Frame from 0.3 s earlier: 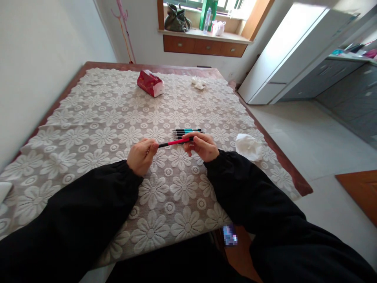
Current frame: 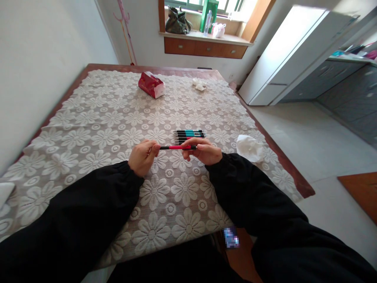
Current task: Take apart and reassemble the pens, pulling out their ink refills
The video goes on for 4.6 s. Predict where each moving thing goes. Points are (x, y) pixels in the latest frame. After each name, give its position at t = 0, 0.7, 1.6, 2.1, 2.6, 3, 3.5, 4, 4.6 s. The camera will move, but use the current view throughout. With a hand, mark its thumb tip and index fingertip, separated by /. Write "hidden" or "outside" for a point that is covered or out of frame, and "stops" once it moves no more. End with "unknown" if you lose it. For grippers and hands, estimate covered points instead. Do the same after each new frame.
red pen with black grip: (177, 147) (181, 149) (190, 151) (191, 150) (186, 150) (191, 153) (181, 164) (182, 166) (180, 160)
teal pen with black grip: (190, 142) (190, 142) (190, 142) (190, 142) (190, 142) (190, 142) (189, 142) (186, 154) (186, 149)
left hand: (159, 145)/(157, 157) (166, 155)/(166, 159) (168, 158)/(171, 153) (175, 168)/(181, 146) (172, 161)/(176, 156) (173, 164)/(183, 158) (166, 158)/(174, 157) (171, 160)/(175, 160) (169, 156)/(173, 155)
right hand: (197, 146)/(183, 146) (200, 142)/(192, 147) (203, 145)/(204, 145) (211, 143)/(207, 144) (206, 145)/(204, 144) (205, 145)/(204, 144) (204, 141)/(200, 140) (197, 162)/(189, 163) (196, 158)/(190, 160)

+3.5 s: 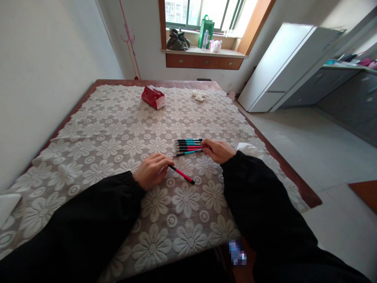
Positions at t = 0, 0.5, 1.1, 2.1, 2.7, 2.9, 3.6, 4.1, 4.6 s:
red pen with black grip: (181, 174) (183, 175) (181, 169) (187, 164) (191, 158) (191, 156) (189, 155) hidden hidden
teal pen with black grip: (188, 153) (185, 165) (184, 160) (187, 161) (191, 156) (190, 154) (189, 152) hidden hidden
bunch of teal, red and black pens: (190, 145) (190, 145) (190, 145) (190, 145) (190, 145) (190, 145) (187, 146) (185, 144) (151, 156)
left hand: (167, 167)/(175, 166) (172, 169)/(176, 169) (170, 165)/(174, 164) (171, 168)/(174, 167) (170, 167)/(174, 166) (170, 168)/(174, 167) (171, 168)/(174, 168) (168, 162)/(169, 160) (166, 160)/(163, 145)
right hand: (204, 150)/(200, 149) (197, 171)/(190, 172) (196, 168)/(191, 169) (192, 167)/(192, 162) (195, 157)/(195, 157) (194, 155)/(195, 156) (194, 157)/(187, 143) (188, 148)/(184, 144) (151, 164)/(145, 158)

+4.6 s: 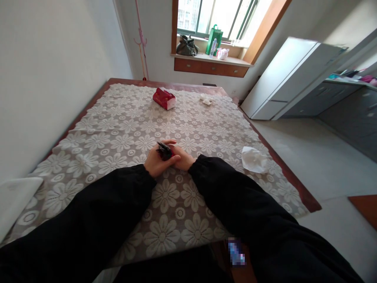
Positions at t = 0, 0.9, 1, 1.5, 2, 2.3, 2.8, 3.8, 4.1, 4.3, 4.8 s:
bunch of teal, red and black pens: (165, 151) (135, 140) stops
teal pen barrel: hidden hidden hidden (141, 131) (183, 152) (180, 155) stops
black pen grip section: hidden hidden hidden (151, 127) (174, 151) (173, 155) (173, 154) (172, 156) stops
left hand: (179, 155)/(176, 142) (138, 147)/(144, 131) (137, 145)/(142, 134) (149, 132)/(152, 128) (173, 154)/(173, 150) (174, 157)/(174, 156) (177, 158)/(176, 153) (178, 159)/(176, 155) (178, 157)/(176, 156) (177, 158)/(175, 157) (177, 158)/(176, 159)
right hand: (163, 159)/(157, 153) (180, 138)/(178, 134) (180, 138)/(178, 134) (175, 141)/(175, 138) (185, 151)/(184, 153) (181, 158)/(184, 158) (181, 157)/(184, 157) (180, 159)/(178, 158) stops

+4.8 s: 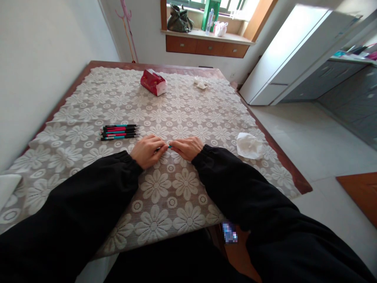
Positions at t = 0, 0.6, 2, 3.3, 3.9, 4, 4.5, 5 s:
teal pen barrel: (171, 146) hidden (180, 145) (178, 145) (180, 143) stops
black pen grip section: (160, 148) hidden (156, 138) (158, 143) stops
left hand: (168, 148)/(167, 149) (165, 146)/(172, 142) (158, 140)/(160, 137) (160, 145)/(165, 143) (164, 147)/(168, 146) (165, 146)/(168, 147) (155, 150)/(165, 144) (162, 148)/(164, 146)
right hand: (170, 149)/(171, 147) (176, 144)/(173, 143) (180, 145)/(177, 146) (177, 147)/(175, 147) (180, 145)/(179, 142) (182, 145)/(177, 143) (182, 143)/(178, 143) (181, 143)/(174, 145)

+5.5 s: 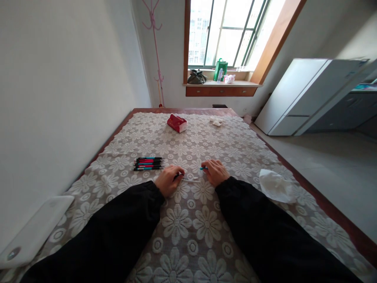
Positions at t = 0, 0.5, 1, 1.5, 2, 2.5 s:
teal pen barrel: (203, 168) (200, 171) (201, 172) stops
left hand: (181, 176)/(184, 176) (178, 181)/(186, 176) (174, 180)/(186, 176) (174, 180)/(186, 175) (174, 181)/(186, 176) (179, 182)/(187, 175)
right hand: (204, 169)/(201, 169) (199, 181)/(197, 181) (202, 177)/(197, 173) (202, 173)/(199, 173) (202, 175)/(198, 175) (199, 178)/(195, 175)

